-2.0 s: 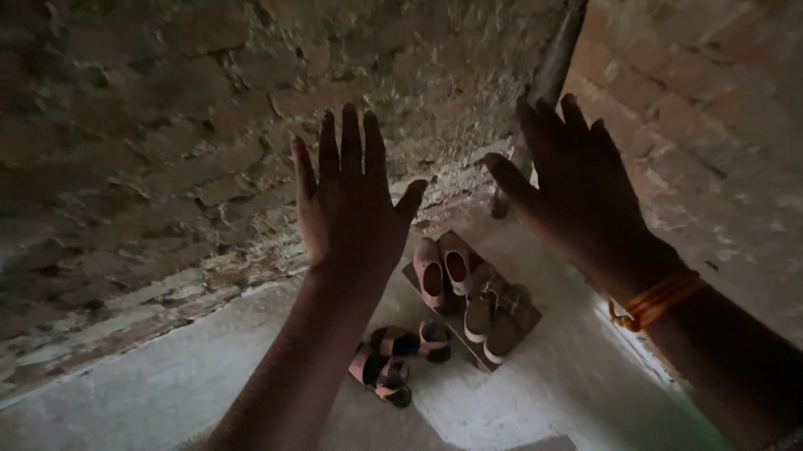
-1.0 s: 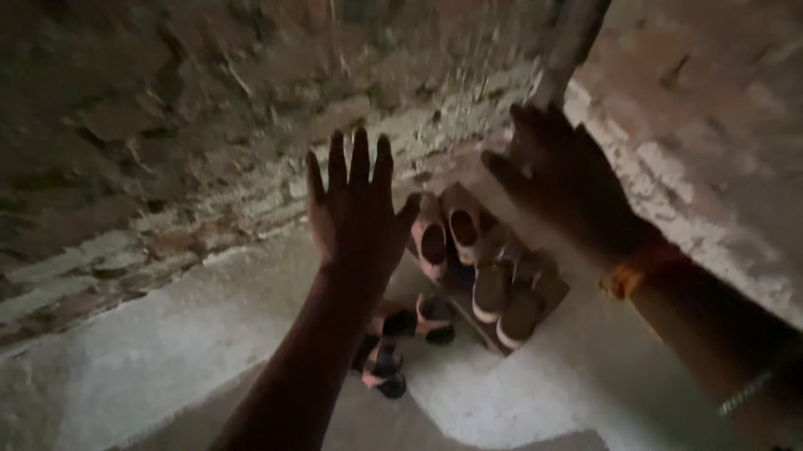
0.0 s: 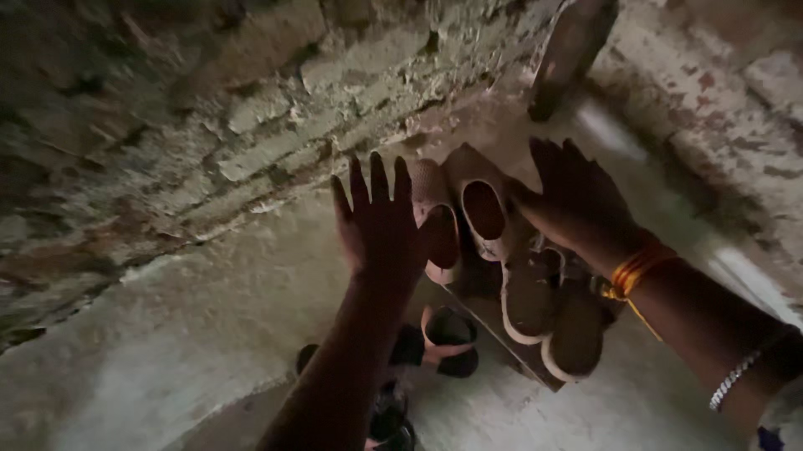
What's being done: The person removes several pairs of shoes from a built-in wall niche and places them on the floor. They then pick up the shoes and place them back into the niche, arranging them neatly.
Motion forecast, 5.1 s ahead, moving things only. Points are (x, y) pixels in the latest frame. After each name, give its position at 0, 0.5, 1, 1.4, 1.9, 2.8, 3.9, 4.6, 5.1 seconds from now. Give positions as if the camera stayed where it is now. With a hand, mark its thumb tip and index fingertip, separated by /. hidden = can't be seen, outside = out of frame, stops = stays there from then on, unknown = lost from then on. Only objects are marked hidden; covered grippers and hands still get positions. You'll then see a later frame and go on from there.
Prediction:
pink slip-on shoe: (478, 203) (478, 203) (478, 203) (484, 196) (479, 193) (501, 164) hidden hidden hidden
left hand: (439, 208)/(398, 155) (442, 234)/(411, 196) (456, 266)/(426, 232) (458, 249)/(441, 231) (442, 237)/(428, 228) (432, 218)/(423, 212) outside unknown
right hand: (506, 186)/(537, 134) (504, 220)/(520, 197) (484, 255)/(506, 211) (492, 236)/(507, 212) (486, 219)/(494, 203) (525, 233)/(535, 182) unknown

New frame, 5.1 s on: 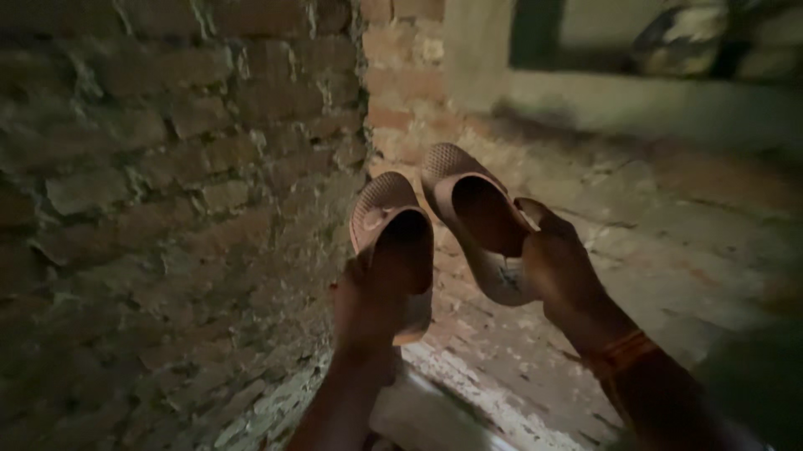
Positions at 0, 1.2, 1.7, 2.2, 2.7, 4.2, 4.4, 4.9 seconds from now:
pink slip-on shoe: (393, 248) (574, 10) (575, 37) (547, 64) (561, 49) (554, 35) (555, 38) (548, 38)
pink slip-on shoe: (478, 222) (679, 31) (668, 18) (622, 45) (614, 51) (607, 23) stops
left hand: (397, 275)/(378, 257) (552, 6)/(536, 24) (554, 22)/(550, 24) (552, 78)/(527, 70) (542, 30)/(528, 50) (549, 62)/(536, 40) (544, 59)/(536, 54) (542, 49)/outside
right hand: (519, 228)/(507, 192) (723, 56)/(733, 42) (706, 53)/(705, 30) (640, 66)/(649, 48) (636, 68)/(647, 59) (573, 48)/(636, 17) (594, 37)/(635, 29) outside

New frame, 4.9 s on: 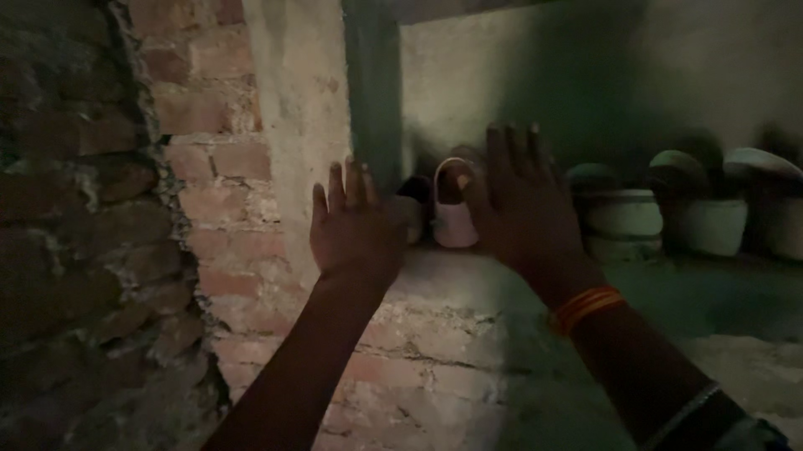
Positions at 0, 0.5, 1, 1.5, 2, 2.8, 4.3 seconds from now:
left hand: (400, 226)/(364, 169) (391, 237)/(335, 151) (352, 312)/(254, 193) outside outside outside outside
right hand: (465, 180)/(499, 130) (497, 206)/(527, 136) (528, 252)/(547, 161) (469, 405)/(496, 245) outside/(298, 419) outside outside

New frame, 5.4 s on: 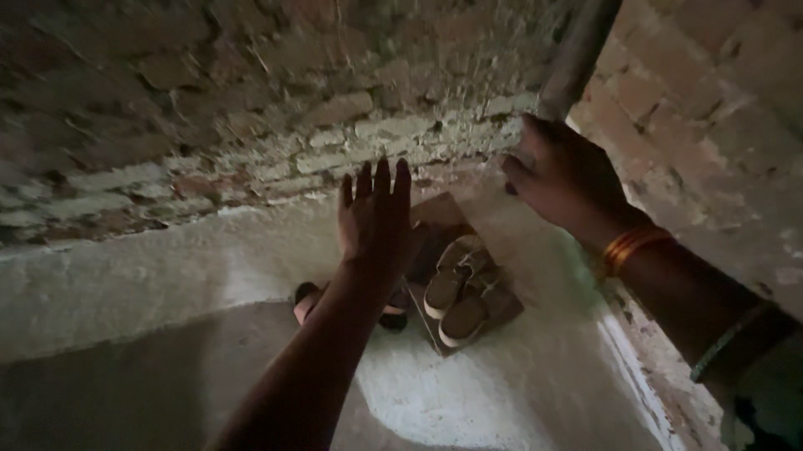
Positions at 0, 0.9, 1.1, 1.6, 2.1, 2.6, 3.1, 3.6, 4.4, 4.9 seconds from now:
beige sandal with bow: (453, 276) (453, 276) (453, 276) (453, 276) (453, 276) (453, 273) (447, 276) (439, 264) (442, 214) (464, 90)
beige sandal with bow: (474, 307) (474, 307) (474, 307) (474, 307) (474, 307) (473, 306) (477, 307) (491, 286) (529, 228) (627, 141)
left hand: (425, 226)/(400, 160) (442, 272)/(427, 230) (443, 280)/(438, 245) (437, 279)/(422, 251) (446, 302)/(423, 272) (462, 290)/(436, 263) (453, 295)/(425, 267) (441, 285)/(412, 256) (437, 254)/(401, 228) (461, 197)/(403, 148)
right hand: (506, 165)/(526, 125) (492, 243)/(510, 221) (490, 251)/(513, 224) (487, 278)/(512, 256) (465, 304)/(495, 282) (461, 289)/(477, 280) (457, 289)/(460, 288) (476, 281)/(491, 263) (500, 226)/(568, 177) (570, 137)/(685, 80)

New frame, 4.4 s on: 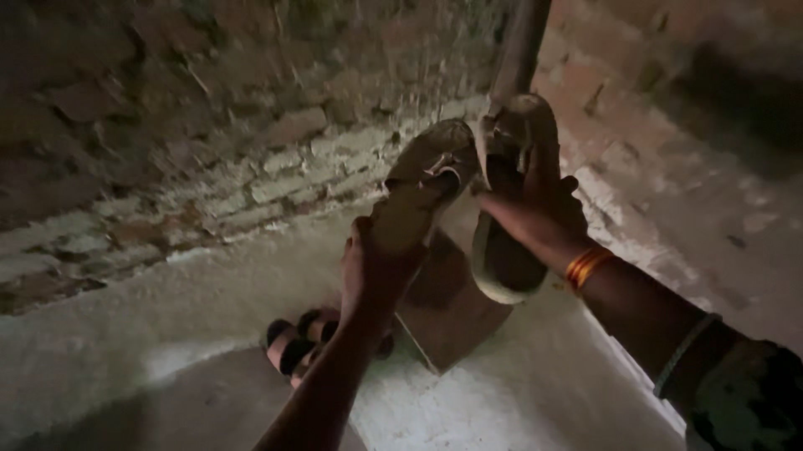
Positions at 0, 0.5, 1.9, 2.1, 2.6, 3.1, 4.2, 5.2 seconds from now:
beige sandal with bow: (423, 188) outside hidden hidden hidden hidden hidden hidden
beige sandal with bow: (516, 198) (621, 54) hidden hidden hidden hidden hidden hidden
left hand: (420, 245)/(376, 225) (446, 152)/(369, 109) unknown
right hand: (484, 203)/(543, 143) (562, 53)/outside unknown

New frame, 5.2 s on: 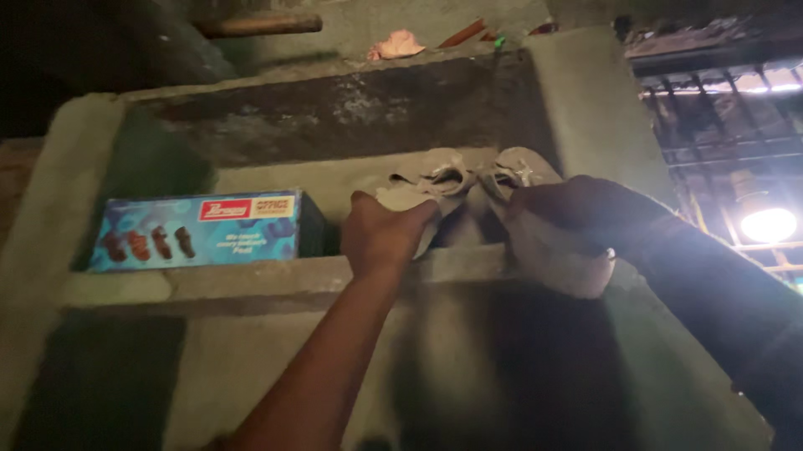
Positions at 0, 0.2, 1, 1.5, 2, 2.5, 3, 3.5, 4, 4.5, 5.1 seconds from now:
beige sandal with bow: (424, 188) (423, 194) (397, 213) (399, 211) (397, 212) (403, 215) (426, 217) (436, 213) (436, 215) (432, 221) (432, 221)
beige sandal with bow: (548, 220) (545, 202) (530, 213) (536, 207) (505, 208) (493, 202) (491, 209) (487, 204) (492, 206) (494, 204) hidden
left hand: (435, 206)/(374, 205) (433, 203)/(380, 204) (424, 203)/(375, 202) (431, 214)/(379, 204) (427, 212)/(377, 200) (431, 215)/(384, 205) (461, 231)/(407, 205) (464, 215)/(414, 193) (468, 224)/(427, 198) (444, 209)/(406, 194) (376, 244)/(335, 187)
right hand: (528, 205)/(515, 218) (524, 184)/(519, 199) (502, 191)/(513, 180) (501, 190)/(521, 187) (493, 125)/(533, 126) (475, 211)/(506, 152) (476, 222)/(501, 178) (469, 225)/(496, 177) (473, 227)/(512, 185) (476, 219)/(523, 172) (451, 239)/(478, 188)

